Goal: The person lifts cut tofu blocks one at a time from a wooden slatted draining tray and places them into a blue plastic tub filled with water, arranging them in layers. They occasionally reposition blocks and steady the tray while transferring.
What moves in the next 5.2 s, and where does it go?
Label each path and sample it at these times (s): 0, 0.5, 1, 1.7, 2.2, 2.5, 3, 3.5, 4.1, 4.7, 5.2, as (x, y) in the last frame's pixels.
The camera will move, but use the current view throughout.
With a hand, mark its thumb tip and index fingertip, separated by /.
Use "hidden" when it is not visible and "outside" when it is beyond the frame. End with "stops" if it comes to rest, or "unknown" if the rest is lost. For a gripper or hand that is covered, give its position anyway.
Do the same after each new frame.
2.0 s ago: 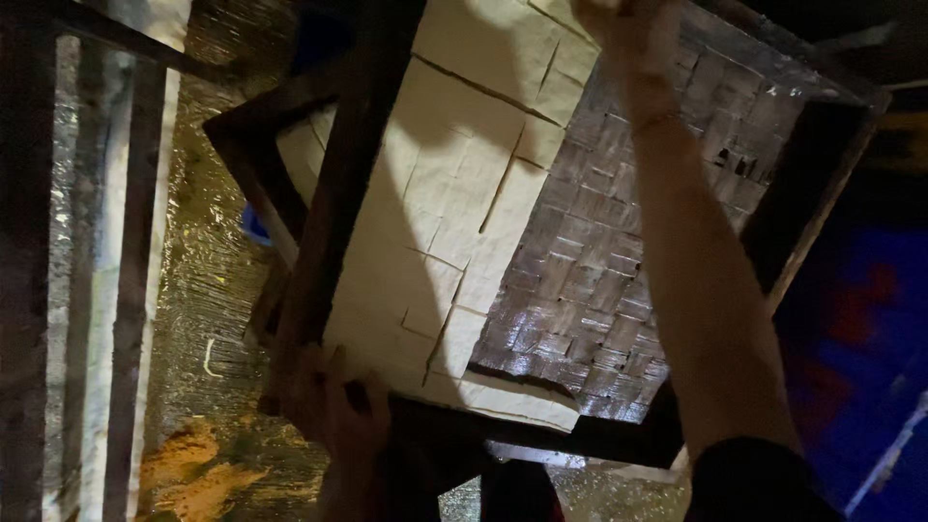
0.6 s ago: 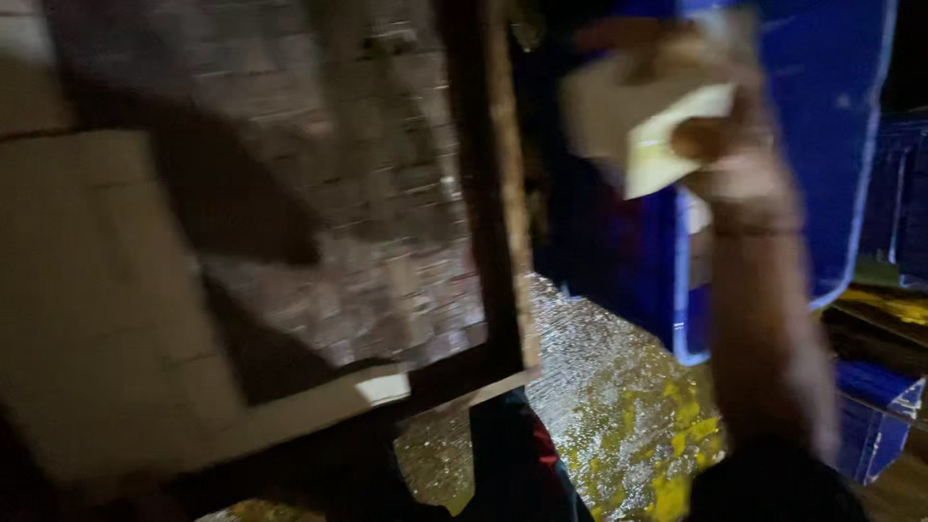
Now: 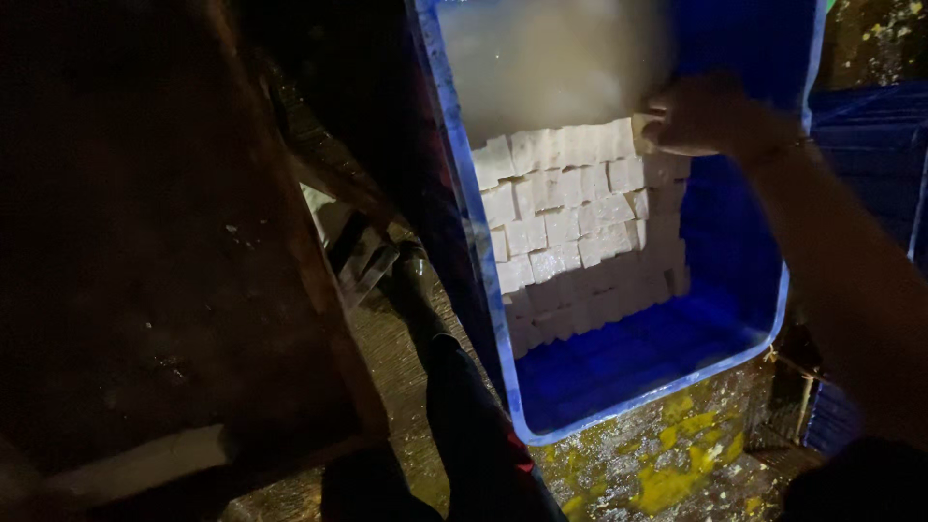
stack of white tofu blocks: hidden hidden outside outside outside outside outside outside (99, 440) (420, 297) (539, 106)
handful of white tofu blocks: hidden hidden hidden hidden hidden hidden (83, 360) (123, 417) (599, 184) (486, 178) (503, 173)
right hand: (649, 133)/(642, 102) (545, 28)/outside outside outside outside outside (17, 416)/outside (56, 473)/outside (587, 241)/(562, 184) (446, 136)/(440, 105) (514, 117)/(532, 92)

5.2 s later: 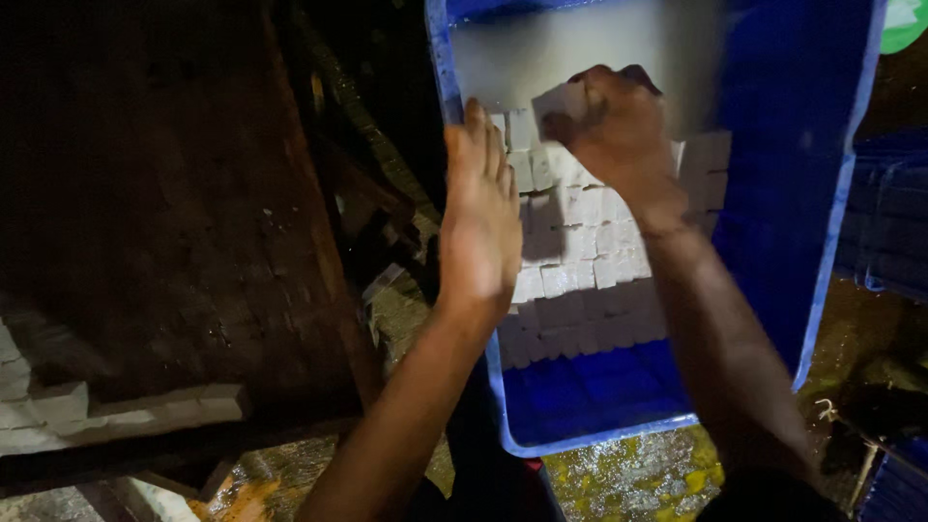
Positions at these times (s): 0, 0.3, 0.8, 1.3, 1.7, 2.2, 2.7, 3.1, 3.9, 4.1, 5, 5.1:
stack of white tofu blocks: (568, 109) (496, 119) hidden hidden hidden hidden hidden hidden hidden hidden (506, 133) (506, 133)
stack of white tofu blocks: hidden hidden hidden outside outside outside outside outside outside outside (248, 319) (323, 295)
handful of white tofu blocks: hidden hidden hidden hidden hidden hidden hidden hidden (20, 262) (34, 306) (654, 98) (629, 113)
left hand: (443, 131)/(468, 100) (288, 333)/(341, 243) (53, 410)/outside (99, 408)/(53, 405) (89, 412)/(54, 408) (91, 412)/(51, 407) outside outside outside outside (205, 335)/(253, 288) (261, 295)/(303, 254)
right hand: (542, 118)/(563, 94) (543, 141)/(555, 107) outside outside outside outside outside outside outside/(4, 240) (32, 341)/outside (632, 79)/(672, 58) (606, 106)/(638, 88)

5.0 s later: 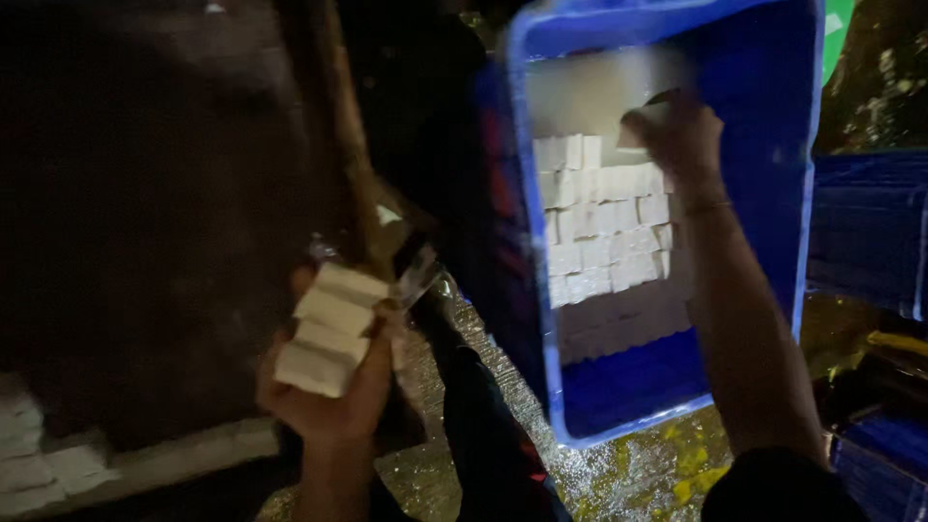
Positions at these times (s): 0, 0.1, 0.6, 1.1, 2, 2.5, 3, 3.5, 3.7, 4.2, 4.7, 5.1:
stack of white tofu blocks: (332, 329) (399, 303) (628, 183) (625, 162) hidden hidden hidden hidden hidden hidden hidden hidden
handful of white tofu blocks: (642, 128) (616, 142) (552, 159) (552, 159) hidden hidden hidden hidden hidden hidden hidden hidden
left hand: (293, 347)/(334, 299) (343, 305)/(379, 265) (589, 136)/(629, 131) (628, 107)/(609, 108) (32, 456)/outside (35, 479)/outside (44, 476)/(7, 475) (37, 476)/outside (16, 478)/outside outside outside outside
right hand: (622, 113)/(651, 96) (596, 136)/(619, 122) (676, 199)/(671, 120) (640, 162)/(629, 129) outside unknown

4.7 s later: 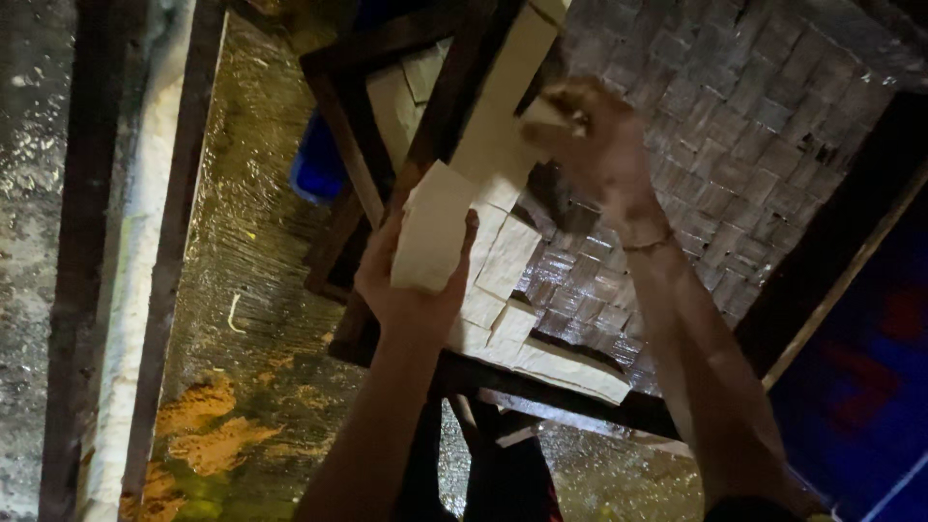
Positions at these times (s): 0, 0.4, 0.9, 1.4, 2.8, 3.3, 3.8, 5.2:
stack of white tofu blocks: (432, 228) (416, 265) (387, 293) (586, 335) (886, 276) outside stops
handful of white tofu blocks: (548, 119) (524, 155) (484, 196) outside outside stops
left hand: (384, 219)/(419, 183) (398, 260)/(398, 215) (341, 291)/(372, 241) (604, 335)/(630, 289) outside/(919, 339) (608, 351)/(581, 304) (385, 228)/(330, 179) (413, 230)/(359, 187)
right hand: (520, 131)/(534, 91) (493, 174)/(508, 114) (477, 217)/(476, 164) outside (873, 269)/(893, 266) outside outside (558, 64)/outside

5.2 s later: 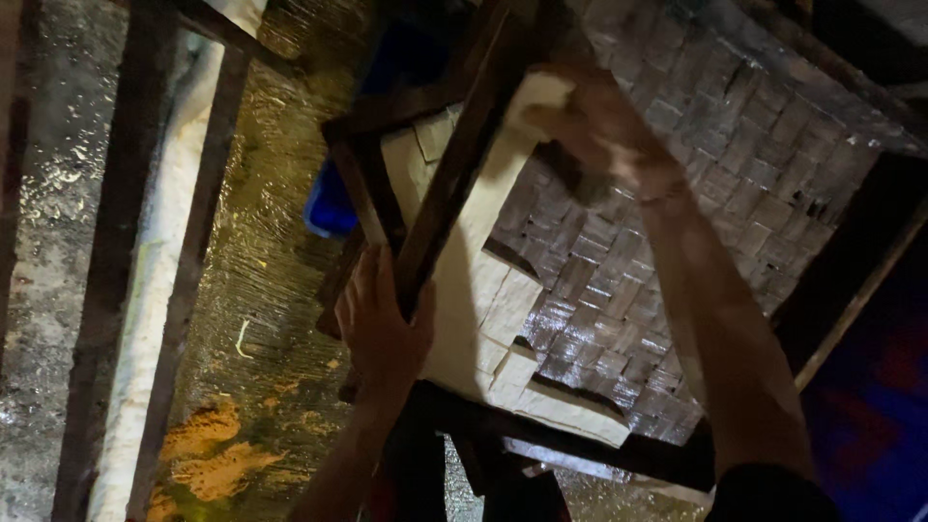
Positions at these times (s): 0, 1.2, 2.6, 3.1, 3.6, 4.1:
stack of white tofu blocks: (542, 99) (416, 330) (360, 405) (394, 416) (768, 436) outside
handful of white tofu blocks: hidden (493, 179) (432, 290) (680, 333) outside outside
left hand: (427, 281)/(379, 243) (451, 326)/(411, 293) (296, 408)/(338, 352) (388, 405)/(424, 355) (735, 422)/(768, 393) outside
right hand: (561, 149)/(528, 74) (481, 181)/(498, 135) (416, 316)/(421, 253) (737, 368)/(710, 273) (910, 330)/outside outside

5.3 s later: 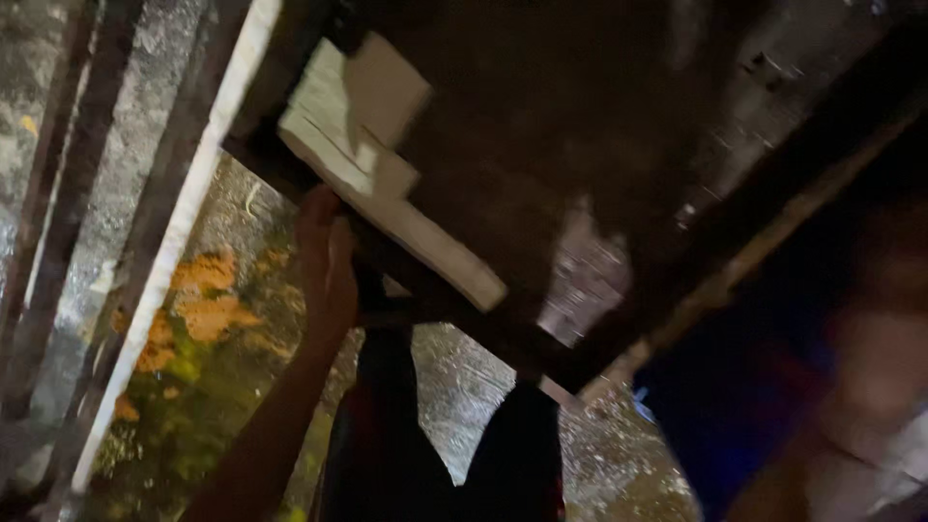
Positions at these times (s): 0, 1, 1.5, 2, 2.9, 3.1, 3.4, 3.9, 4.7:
stack of white tofu blocks: hidden (428, 152) (406, 184) (337, 191) (281, 214) (234, 210) (344, 219) (735, 361) outside
handful of white tofu blocks: (392, 80) (392, 80) (392, 80) (422, 85) (365, 163) (363, 157) (694, 337) outside outside
left hand: (347, 225)/(330, 190) (356, 146)/(335, 112) (356, 181)/(359, 164) (301, 176)/(332, 156) (236, 196)/(273, 173) (199, 194)/(239, 171) (342, 203)/(387, 187) (720, 316)/(763, 318) outside
right hand: (831, 222)/(884, 189) (410, 165)/(441, 124) (385, 204)/(419, 160) (429, 87)/(451, 55) (351, 191)/(370, 133) (345, 165)/(363, 129) (721, 340)/(730, 298) outside outside

